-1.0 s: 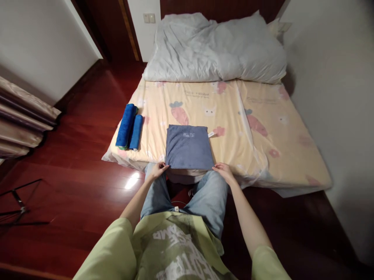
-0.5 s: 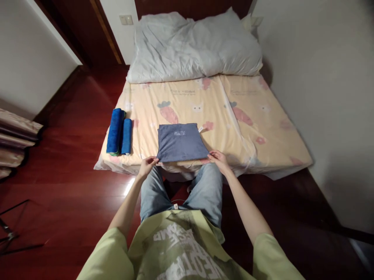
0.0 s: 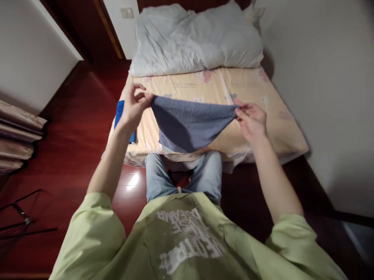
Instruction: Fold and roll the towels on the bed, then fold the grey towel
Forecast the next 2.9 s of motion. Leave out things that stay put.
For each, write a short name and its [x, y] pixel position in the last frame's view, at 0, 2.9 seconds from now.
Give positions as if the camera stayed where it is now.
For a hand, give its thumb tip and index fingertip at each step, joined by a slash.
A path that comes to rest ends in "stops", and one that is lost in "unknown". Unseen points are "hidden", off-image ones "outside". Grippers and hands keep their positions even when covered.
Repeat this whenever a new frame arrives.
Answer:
grey towel with white lettering: [190, 123] [182, 136]
left hand: [150, 90]/[145, 91] [162, 155]/[160, 155]
right hand: [233, 109]/[241, 107] [202, 155]/[205, 154]

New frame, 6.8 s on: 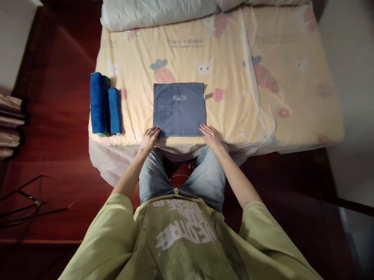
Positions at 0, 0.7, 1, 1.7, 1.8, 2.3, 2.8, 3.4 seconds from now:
left hand: [156, 135]/[161, 131] [154, 128]/[155, 127] [154, 127]/[154, 127] [157, 134]/[162, 130] [157, 135]/[161, 129] [155, 135]/[160, 131] [154, 133]/[157, 130] [154, 128]/[155, 126]
right hand: [205, 136]/[198, 128] [205, 128]/[205, 131] unknown

